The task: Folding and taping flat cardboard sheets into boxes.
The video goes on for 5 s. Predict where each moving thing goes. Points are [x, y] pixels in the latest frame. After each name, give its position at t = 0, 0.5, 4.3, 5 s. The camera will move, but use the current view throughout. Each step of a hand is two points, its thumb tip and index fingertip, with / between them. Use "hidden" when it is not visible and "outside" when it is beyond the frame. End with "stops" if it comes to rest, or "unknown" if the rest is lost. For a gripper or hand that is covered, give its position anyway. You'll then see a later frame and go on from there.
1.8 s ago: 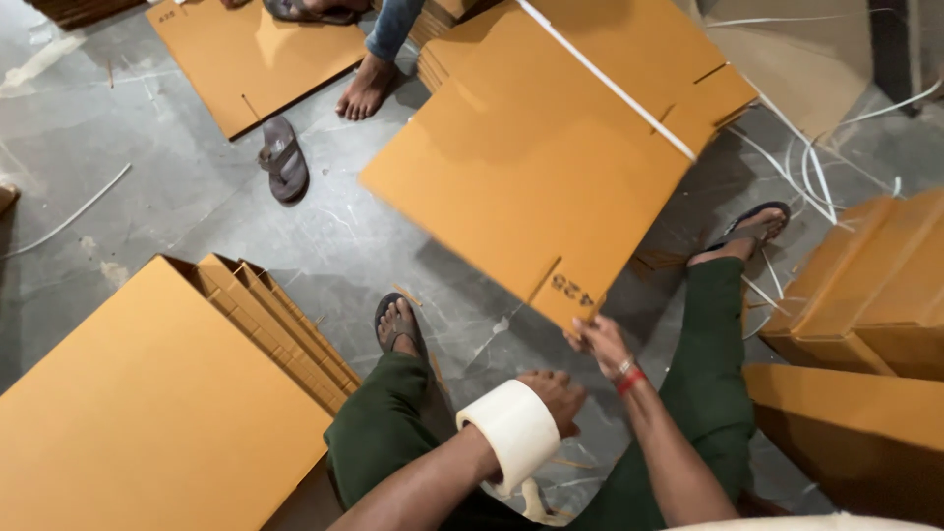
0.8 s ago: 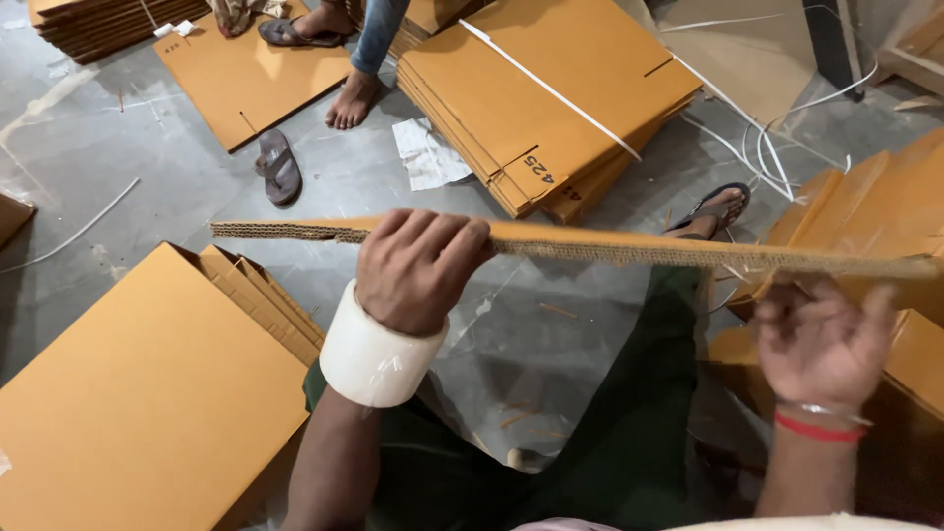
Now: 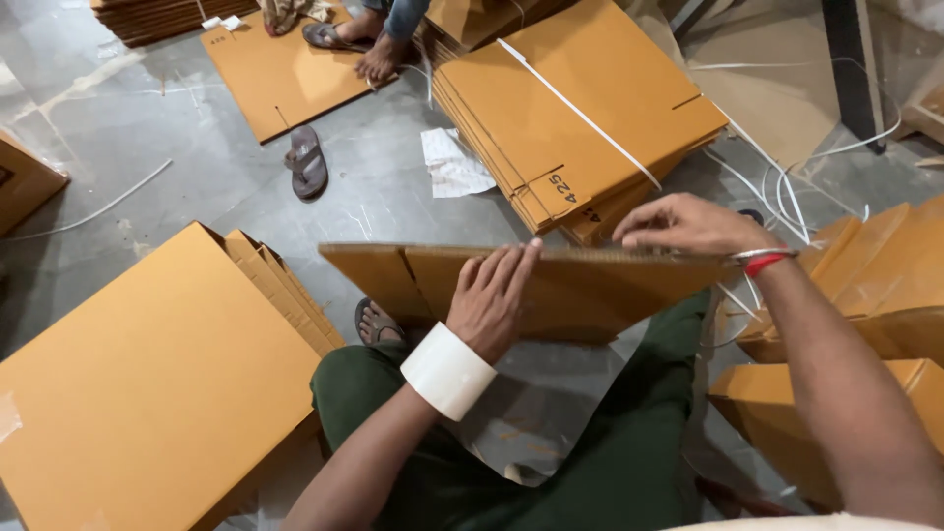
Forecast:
orange cardboard box blank marked 425: [538, 288] [544, 289] [540, 309] [571, 313]
wide roll of clear packing tape: [447, 372] [445, 393] [414, 306] [396, 352]
left hand: [514, 298]/[531, 243] [506, 313]/[532, 268] [506, 333]/[487, 318] [509, 320]/[527, 307]
right hand: [625, 241]/[618, 236] [631, 255]/[625, 248] [613, 252]/[606, 238] [627, 377]/[633, 335]

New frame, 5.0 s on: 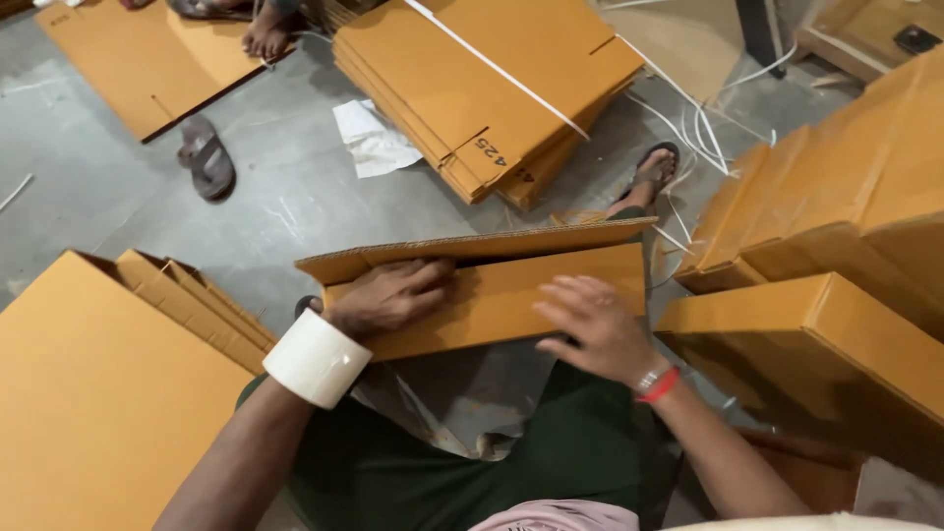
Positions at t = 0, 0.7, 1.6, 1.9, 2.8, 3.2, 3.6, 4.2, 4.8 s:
orange cardboard box blank marked 425: [487, 288] [472, 279] [490, 293] [489, 281] [458, 291] [457, 293] [466, 291] [472, 286] [515, 276]
wide roll of clear packing tape: [316, 360] [345, 358] [405, 364] [399, 405] [462, 351] [447, 366] [449, 368] [477, 365] [512, 351]
left hand: [429, 305]/[445, 288] [459, 261]/[460, 219] [462, 260]/[459, 259] [481, 301]/[457, 277] [558, 336]/[533, 231] [557, 326]/[544, 241] [557, 318]/[533, 233] [564, 308]/[561, 267] [579, 269]/[561, 228]
right hand: [547, 340]/[546, 300] [491, 339]/[462, 285] [495, 326]/[471, 292] [515, 330]/[507, 318] [584, 241]/[578, 229] [685, 298]/[656, 258] [771, 191]/[728, 221] [399, 214]/[442, 238] [328, 301]/[364, 303]

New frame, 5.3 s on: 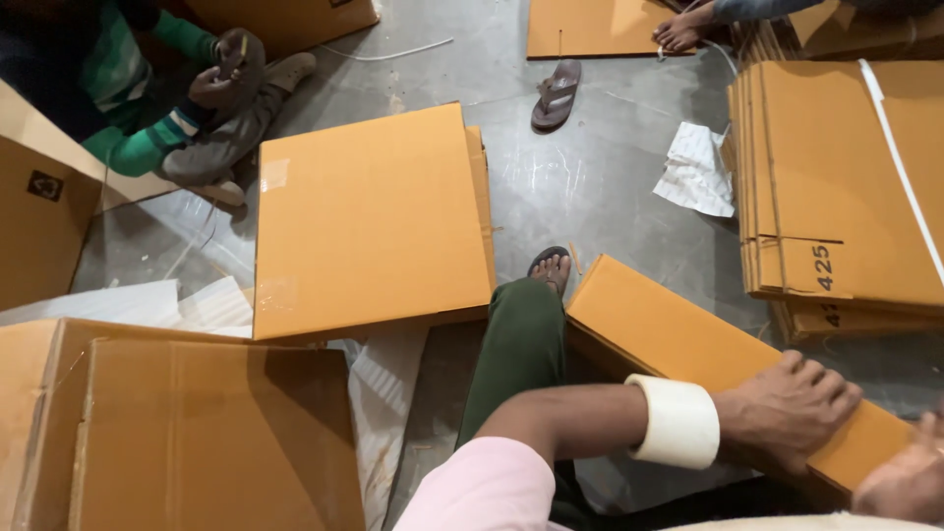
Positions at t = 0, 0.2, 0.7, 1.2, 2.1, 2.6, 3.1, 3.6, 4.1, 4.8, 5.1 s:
orange cardboard box blank marked 425: [730, 376] [715, 357] [760, 384] [762, 382] [775, 395] [751, 386] [730, 379] [712, 373] stops
wide roll of clear packing tape: [674, 422] [657, 393] [798, 349] [895, 372] [910, 408] [834, 371] [872, 371] [882, 407] [864, 515] outside [836, 529]
left hand: [805, 465]/[848, 387] [804, 472]/[816, 403] outside [847, 372]/[869, 373] [936, 387]/outside [847, 345]/[842, 333] [905, 333]/[907, 312] [881, 364]/[891, 370] outside/[918, 365] [890, 392]/[868, 351] [879, 398]/[853, 358]
right hand: outside/[941, 404] outside [806, 410]/[898, 388] [855, 396]/outside [847, 423]/[939, 432] unknown

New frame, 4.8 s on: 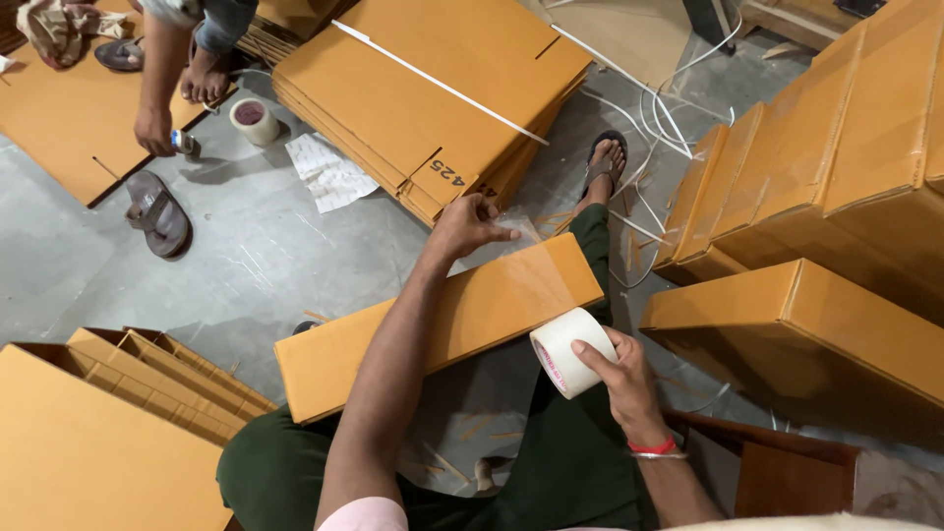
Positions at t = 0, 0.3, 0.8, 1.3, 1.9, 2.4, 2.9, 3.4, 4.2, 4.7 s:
orange cardboard box blank marked 425: [450, 324] [450, 322] [448, 322] [444, 321] [455, 321] [444, 316] [441, 312] stops
wide roll of clear packing tape: [572, 353] [570, 352] [564, 355] [558, 351] [558, 350] [554, 341] [549, 346] [555, 365] [579, 359] [525, 321]
left hand: [517, 235]/[489, 220] [519, 243]/[492, 229] [520, 245]/[502, 254] [515, 249]/[494, 250] [551, 238]/[537, 262] [556, 333]/[549, 274] [582, 334]/[572, 317] [571, 325]/[563, 320] [560, 278]/[559, 257] [538, 230]/[501, 230]
right hand: [577, 346]/[571, 337] [574, 348]/[568, 346] [567, 350]/[558, 344] [563, 348]/[558, 340] [561, 343]/[555, 332] [553, 325]/[549, 321] [570, 335]/[568, 311] [557, 338]/[558, 340] [595, 366]/[596, 341] [538, 320]/[544, 304]

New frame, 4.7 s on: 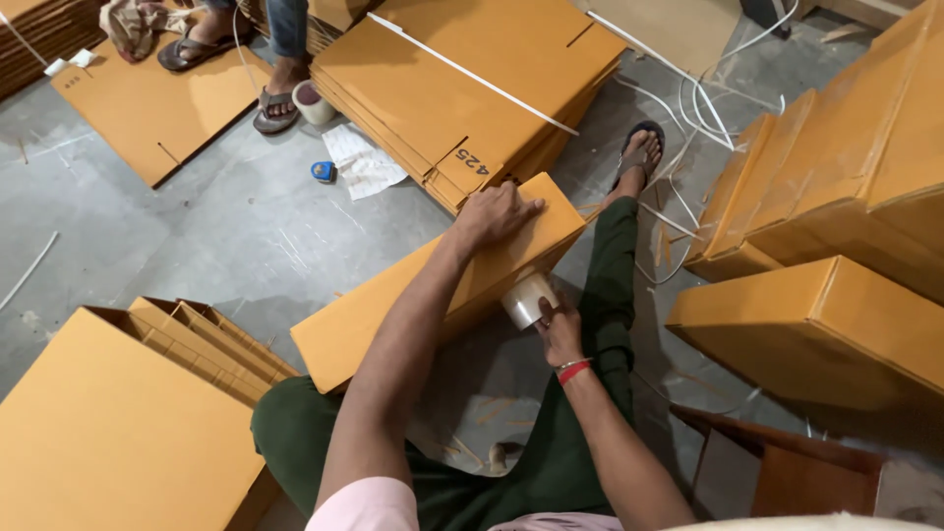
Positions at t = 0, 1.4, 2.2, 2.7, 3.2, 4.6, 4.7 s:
orange cardboard box blank marked 425: [440, 280] [447, 257] [473, 224] [473, 224] [473, 224] [499, 224] [497, 224]
wide roll of clear packing tape: [529, 299] [551, 312] [481, 335] [492, 346] [483, 331] stops
left hand: [542, 202]/[506, 204] [419, 331]/[378, 250] [467, 292]/[463, 299] [423, 246]/[416, 253] [395, 231]/[382, 240] [435, 231]/[441, 253] [434, 229]/[442, 258]
right hand: [542, 298]/[550, 284] [567, 298]/[567, 281] [474, 341]/[490, 267] [494, 355]/[500, 291] [480, 328]/[479, 292] [476, 315]/[483, 286] [478, 316]/[486, 285]

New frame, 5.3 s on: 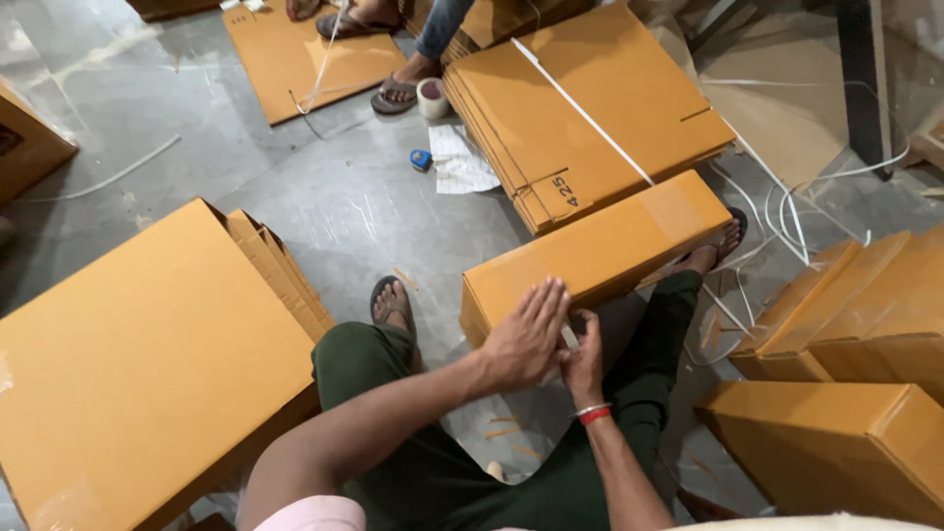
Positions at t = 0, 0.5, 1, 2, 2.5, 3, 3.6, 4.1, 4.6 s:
orange cardboard box blank marked 425: [593, 251] [594, 246] [594, 246] [596, 244] [605, 253] [606, 260] [592, 248] [528, 309] [528, 315]
wide roll of clear packing tape: [565, 339] [556, 372] [553, 412] [530, 343] [555, 342] [554, 354] [595, 368] [645, 325] [643, 317]
left hand: [567, 344]/[560, 285] [572, 350]/[570, 344] [572, 339]/[563, 340] [534, 243]/[528, 242] [528, 237]/[538, 264] [514, 286]/[515, 292] [574, 320]/[565, 230] [600, 318]/[599, 263] [642, 309]/[647, 262]
right hand: [550, 334]/[568, 311] [567, 353]/[565, 340] [556, 394]/[551, 387] [552, 338]/[555, 323] [578, 341]/[584, 322] [575, 355]/[580, 337] [614, 371]/[617, 353] [667, 323]/[673, 304] [653, 303]/[653, 293]

